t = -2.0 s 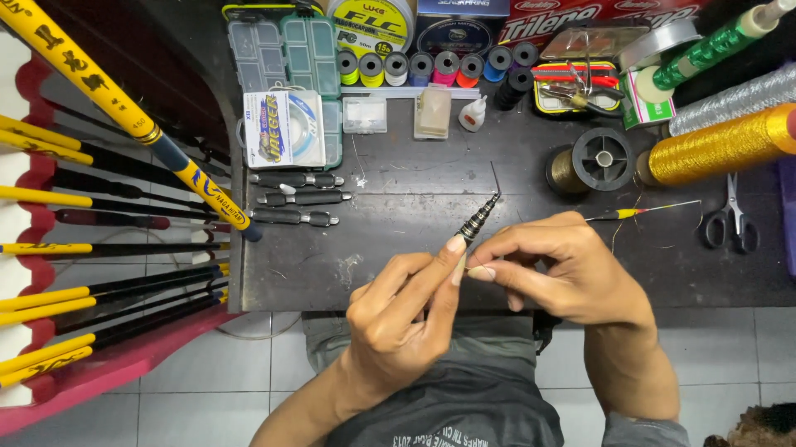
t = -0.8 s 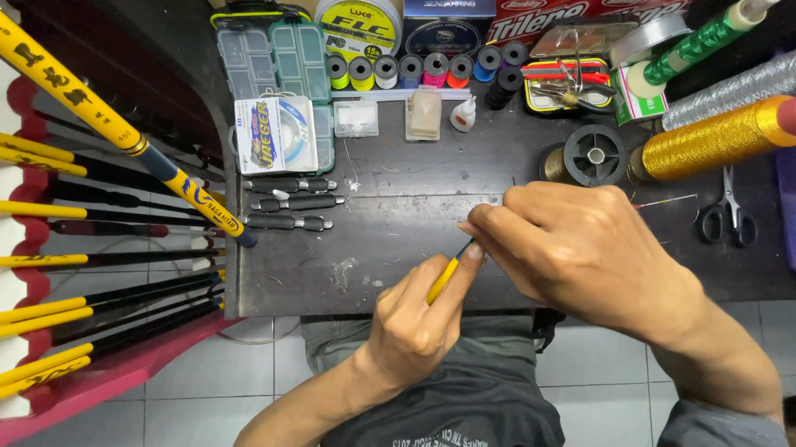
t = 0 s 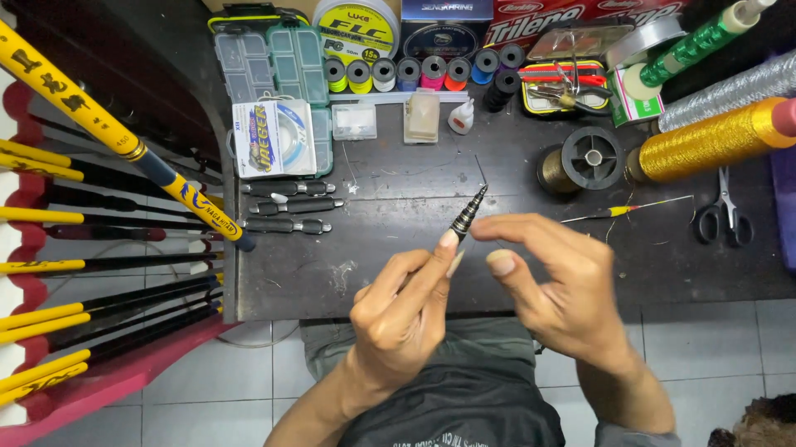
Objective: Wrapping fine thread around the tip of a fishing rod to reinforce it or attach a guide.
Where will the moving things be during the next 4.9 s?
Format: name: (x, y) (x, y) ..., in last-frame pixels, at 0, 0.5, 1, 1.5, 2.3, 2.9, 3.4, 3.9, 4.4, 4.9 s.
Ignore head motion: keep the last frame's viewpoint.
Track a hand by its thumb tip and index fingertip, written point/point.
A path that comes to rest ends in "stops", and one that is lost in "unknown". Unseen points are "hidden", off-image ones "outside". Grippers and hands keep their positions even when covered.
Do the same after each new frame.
yellow and black telescopic fishing rod: (459, 228) (453, 229) (462, 247) (445, 260) (456, 256) (457, 262) (450, 256) (466, 268) (455, 271) (453, 267)
fine dark thread: (485, 255) (477, 261) (493, 252) (494, 247) (498, 244) (503, 247) (506, 249) (507, 245) stops
left hand: (447, 259)/(447, 237) (446, 258)/(441, 237) (451, 269)/(453, 243) (461, 283)/(444, 241) (472, 269)/(450, 269) (469, 273)/(460, 256) (479, 267)/(437, 253) (467, 253)/(487, 274) (460, 246)/(489, 267) (454, 241)/(485, 267)
right hand: (500, 256)/(477, 240) (509, 276)/(500, 279) (526, 259)/(520, 261) (537, 254)/(532, 256) (530, 248)/(524, 248) (539, 249)/(533, 252) (556, 269)/(551, 268) (541, 251)/(534, 252) (542, 247)/(536, 247) (544, 243)/(538, 245)

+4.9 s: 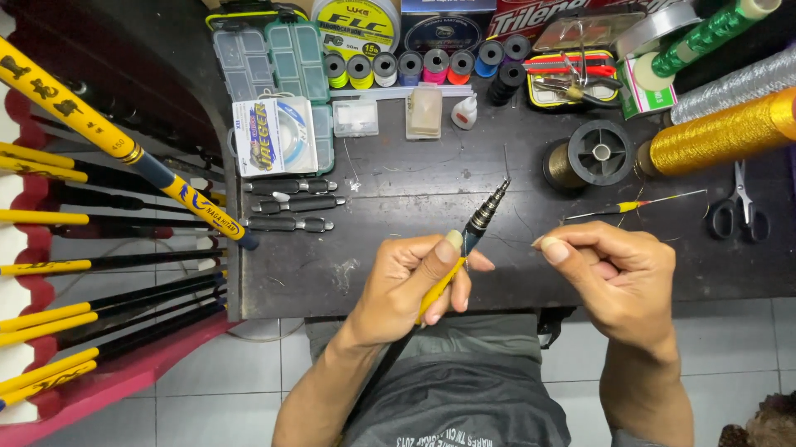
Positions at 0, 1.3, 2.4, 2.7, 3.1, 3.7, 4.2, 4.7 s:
yellow and black telescopic fishing rod: (453, 269) (448, 255) (452, 277) (452, 280) (448, 283) (436, 247) (450, 264) (444, 264)
fine dark thread: (506, 242) (509, 247) (509, 246) (506, 247) (500, 252) (489, 247) (480, 243) (473, 242)
left hand: (453, 243)/(486, 269) (471, 263)/(449, 264) (472, 263)/(473, 275) (467, 254)/(490, 275) (470, 248)/(476, 292) (430, 261)/(434, 306) (446, 273)/(435, 316) (441, 276)/(433, 319)
right hand: (547, 244)/(541, 246) (553, 263)/(547, 263) (545, 252)/(540, 252) (539, 253)/(533, 252) (529, 258)/(523, 258) (489, 238)/(468, 196) (479, 223)/(486, 229) (490, 224)/(496, 228)

